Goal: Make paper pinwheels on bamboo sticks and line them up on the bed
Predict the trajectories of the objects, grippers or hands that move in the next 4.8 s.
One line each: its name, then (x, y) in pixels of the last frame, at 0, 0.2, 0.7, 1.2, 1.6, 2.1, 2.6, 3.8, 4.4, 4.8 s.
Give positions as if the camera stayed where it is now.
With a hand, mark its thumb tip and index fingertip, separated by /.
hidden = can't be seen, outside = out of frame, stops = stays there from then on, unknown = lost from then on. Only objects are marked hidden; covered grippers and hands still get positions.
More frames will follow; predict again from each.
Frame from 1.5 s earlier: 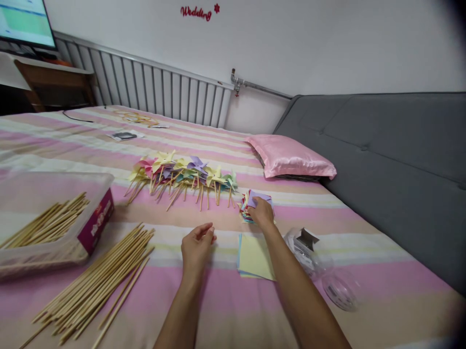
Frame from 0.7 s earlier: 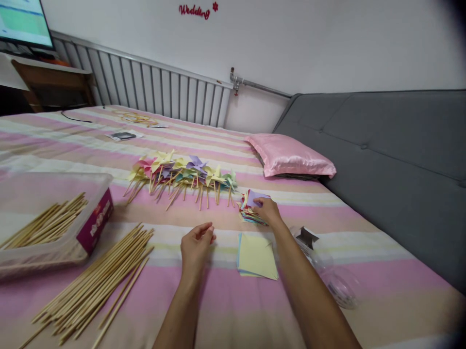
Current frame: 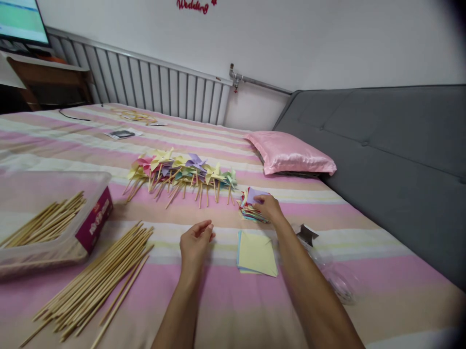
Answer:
yellow pinwheel paper: (258, 254) (258, 254) (258, 254) (259, 251) (260, 250) (258, 244) (264, 226) (244, 238) (247, 236) (253, 233)
left hand: (214, 224)/(211, 221) (216, 224)/(212, 221) (225, 227)/(220, 224) (244, 251)/(245, 248) (243, 254)/(245, 252) (241, 250)/(246, 253) (257, 260)/(256, 257) (244, 235)/(242, 231) (243, 231)/(246, 233) (232, 226)/(232, 225)
right hand: (254, 204)/(254, 198) (254, 211)/(252, 201) (256, 270)/(253, 231) (278, 270)/(264, 252) (278, 270)/(265, 252) (271, 243)/(273, 255) (280, 224)/(272, 220) (263, 230)/(255, 227) (262, 232)/(257, 230) (270, 226)/(264, 227)

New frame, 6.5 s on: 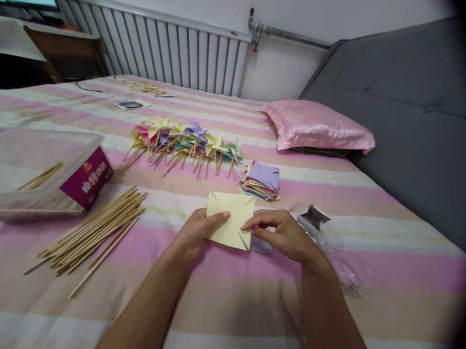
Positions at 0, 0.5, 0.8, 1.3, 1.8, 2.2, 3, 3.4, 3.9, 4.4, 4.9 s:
yellow pinwheel paper: (231, 219) (233, 221) (233, 221) (235, 221) (236, 222) (237, 222) (235, 220) (231, 211) (240, 217) (238, 217) (223, 209)
left hand: (232, 214)/(235, 214) (234, 216)/(239, 217) (233, 214)/(240, 219) (236, 214)/(240, 222) (238, 219)/(242, 222) (240, 222)/(240, 220) (238, 217)/(237, 216) (233, 211)/(232, 210) (241, 218)/(244, 211) (240, 216)/(241, 215) (226, 205)/(224, 202)
right hand: (251, 230)/(241, 229) (245, 230)/(241, 232) (242, 224)/(243, 231) (244, 224)/(248, 231) (244, 223)/(249, 230) (243, 223)/(249, 230) (241, 218)/(247, 215) (235, 218)/(238, 212) (246, 213)/(248, 217) (244, 215)/(248, 219) (247, 209)/(250, 195)

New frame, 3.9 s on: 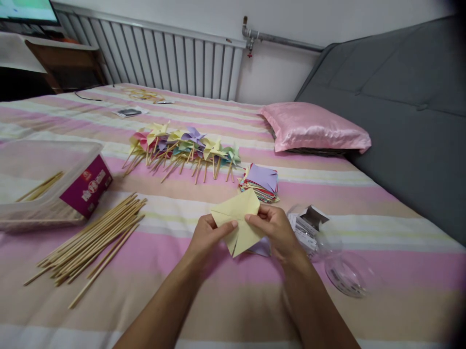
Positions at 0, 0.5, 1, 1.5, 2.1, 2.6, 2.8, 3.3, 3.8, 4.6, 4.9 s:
yellow pinwheel paper: (239, 221) (237, 221) (222, 213) (217, 211) (222, 213) (223, 211) stops
left hand: (239, 222)/(242, 214) (239, 220)/(240, 218) (225, 209)/(223, 206) (217, 207)/(217, 203) (223, 211)/(225, 207) (223, 212)/(223, 207) (224, 211)/(224, 211) (226, 211)/(225, 209) (227, 211)/(227, 209) (230, 213)/(229, 208) (227, 210)/(227, 206)
right hand: (244, 216)/(247, 220) (243, 219)/(247, 223) (245, 212)/(248, 198) (235, 234)/(221, 225) (227, 233)/(224, 232) (229, 220)/(229, 221) (230, 217)/(230, 221) (234, 212)/(234, 216) (235, 211)/(236, 216) (235, 213)/(236, 218) (231, 215)/(248, 203)

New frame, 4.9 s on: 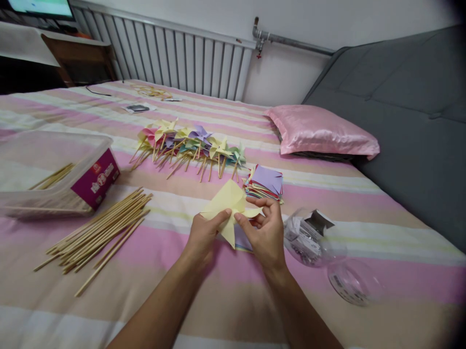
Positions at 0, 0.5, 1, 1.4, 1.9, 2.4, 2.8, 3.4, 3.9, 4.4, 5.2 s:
yellow pinwheel paper: (232, 210) (234, 211) (242, 223) (245, 230) (239, 223) (220, 207) (225, 210) (229, 207) (232, 207) (234, 207) (238, 213)
left hand: (233, 209)/(233, 205) (235, 211)/(235, 206) (230, 208)/(238, 215) (245, 224)/(246, 225) (240, 220)/(239, 217) (221, 205)/(219, 202) (226, 208)/(226, 204) (227, 206)/(227, 206) (231, 210)/(230, 211) (234, 212)/(232, 216) (239, 212)/(237, 210)
right hand: (238, 213)/(254, 203) (238, 212)/(241, 211) (246, 220)/(243, 218) (248, 229)/(249, 231) (244, 219)/(244, 211) (239, 228)/(232, 219) (233, 229)/(228, 223) (234, 216)/(234, 219) (239, 212)/(238, 215) (239, 212)/(239, 217) (239, 211)/(238, 211)

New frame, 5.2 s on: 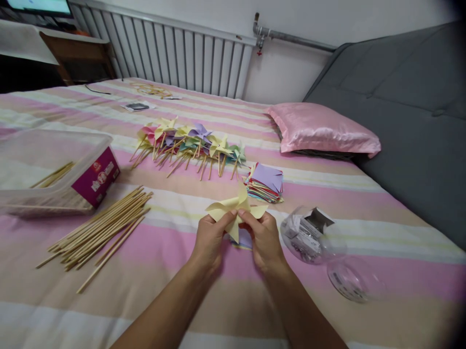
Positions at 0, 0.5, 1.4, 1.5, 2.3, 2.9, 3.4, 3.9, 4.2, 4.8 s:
yellow pinwheel paper: (237, 210) (246, 221) (240, 224) (237, 220) (224, 211) (227, 208) (232, 208) (233, 209) (233, 208) (234, 213)
left hand: (239, 210)/(237, 208) (240, 213)/(243, 220) (240, 225)/(235, 227) (237, 220)/(231, 223) (224, 210)/(223, 207) (228, 210)/(225, 215) (232, 211)/(227, 218) (234, 212)/(232, 216) (235, 213)/(234, 217) (235, 217)/(229, 224)
right hand: (239, 209)/(238, 209) (248, 220)/(246, 217) (240, 223)/(240, 217) (241, 219)/(242, 208) (232, 231)/(223, 227) (233, 216)/(232, 217) (237, 212)/(237, 216) (237, 212)/(237, 217) (236, 212)/(237, 218) (237, 217)/(246, 199)

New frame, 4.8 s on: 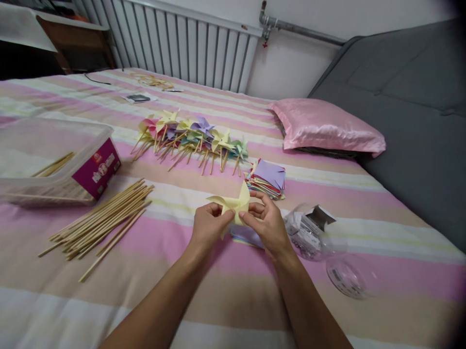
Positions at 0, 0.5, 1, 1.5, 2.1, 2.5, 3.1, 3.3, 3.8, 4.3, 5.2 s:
left hand: (236, 211)/(231, 218) (242, 214)/(237, 221) (242, 214)/(236, 217) (233, 205)/(227, 210) (231, 203)/(225, 209) (232, 205)/(225, 210) (232, 205)/(224, 212) (232, 205)/(225, 212) (231, 206)/(224, 213) (231, 206)/(223, 213) (233, 204)/(228, 206)
right hand: (239, 212)/(248, 195) (243, 213)/(245, 198) (240, 212)/(244, 198) (300, 202)/(296, 199) (314, 226)/(302, 222) (309, 230)/(298, 225) (306, 231)/(302, 228) (304, 231)/(300, 228) (303, 225)/(298, 230) (304, 222)/(302, 230) (351, 283)/(348, 277)

